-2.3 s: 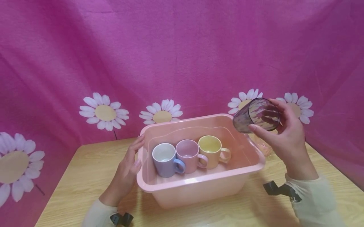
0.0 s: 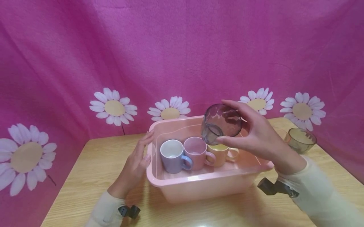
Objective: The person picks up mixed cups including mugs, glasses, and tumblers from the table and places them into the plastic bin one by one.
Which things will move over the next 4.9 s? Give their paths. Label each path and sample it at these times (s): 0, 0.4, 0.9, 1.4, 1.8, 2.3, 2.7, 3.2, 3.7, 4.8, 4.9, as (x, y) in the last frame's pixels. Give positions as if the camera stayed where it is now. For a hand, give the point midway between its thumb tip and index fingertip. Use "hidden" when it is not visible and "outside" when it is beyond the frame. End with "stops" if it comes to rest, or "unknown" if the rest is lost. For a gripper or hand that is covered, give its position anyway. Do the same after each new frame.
dark gray transparent tumbler: (221, 124) (215, 123) (209, 121) (198, 118) (190, 119) (180, 122) (173, 129) (172, 140) (172, 150) (172, 161) (172, 161)
right hand: (220, 121) (214, 120) (208, 117) (198, 114) (191, 115) (180, 117) (173, 124) (173, 135) (169, 146) (173, 161) (173, 161)

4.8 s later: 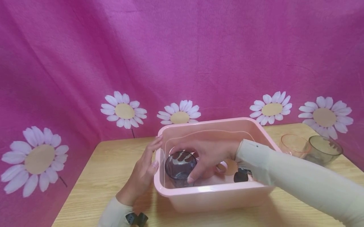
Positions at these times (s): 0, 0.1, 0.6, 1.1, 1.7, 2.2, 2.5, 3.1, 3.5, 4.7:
dark gray transparent tumbler: (181, 168) (181, 169) (182, 170) (182, 171) (183, 173) (183, 174) (184, 174) stops
right hand: (181, 168) (181, 168) (182, 167) (183, 169) (185, 172) (185, 173) stops

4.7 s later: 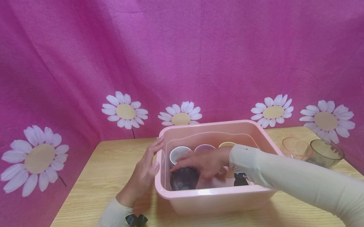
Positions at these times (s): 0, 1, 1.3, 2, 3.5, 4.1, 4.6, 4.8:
right hand: (186, 178) (181, 166) (181, 162) (186, 145) (202, 123) (208, 117) (216, 114) (222, 113)

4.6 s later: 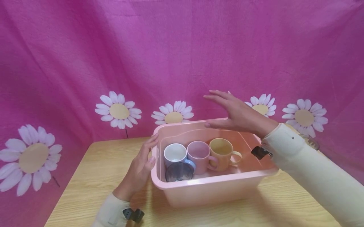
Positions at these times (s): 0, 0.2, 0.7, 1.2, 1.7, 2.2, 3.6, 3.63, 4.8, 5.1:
right hand: (206, 111) (213, 111) (224, 111) (238, 112) (250, 117) (260, 116) (274, 129) (274, 129) (271, 130) (271, 132)

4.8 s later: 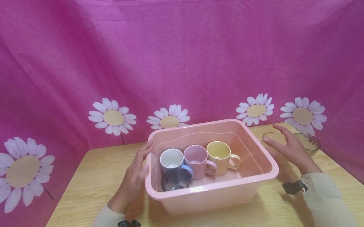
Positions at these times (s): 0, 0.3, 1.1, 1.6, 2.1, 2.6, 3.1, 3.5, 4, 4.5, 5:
pink transparent tumbler: (273, 145) (273, 145) (273, 145) (271, 143) (270, 143) (271, 141) (272, 139) (272, 137) (273, 134) (276, 129) (279, 127)
right hand: (269, 131) (269, 133) (269, 136) (269, 137) (268, 137) (267, 136) (268, 134) (269, 129) (270, 127) (274, 124) (275, 121)

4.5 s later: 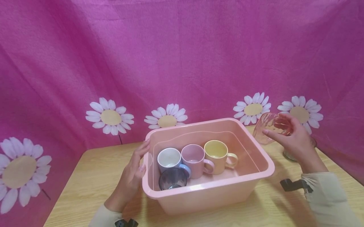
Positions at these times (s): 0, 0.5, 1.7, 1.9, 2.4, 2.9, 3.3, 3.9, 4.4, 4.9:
pink transparent tumbler: (271, 128) (274, 125) (276, 121) (276, 120) (274, 120) (265, 123) (259, 126) (251, 125) (241, 125) (232, 126)
right hand: (270, 122) (272, 120) (275, 118) (276, 117) (274, 119) (265, 123) (260, 125) (251, 124) (239, 123) (229, 123)

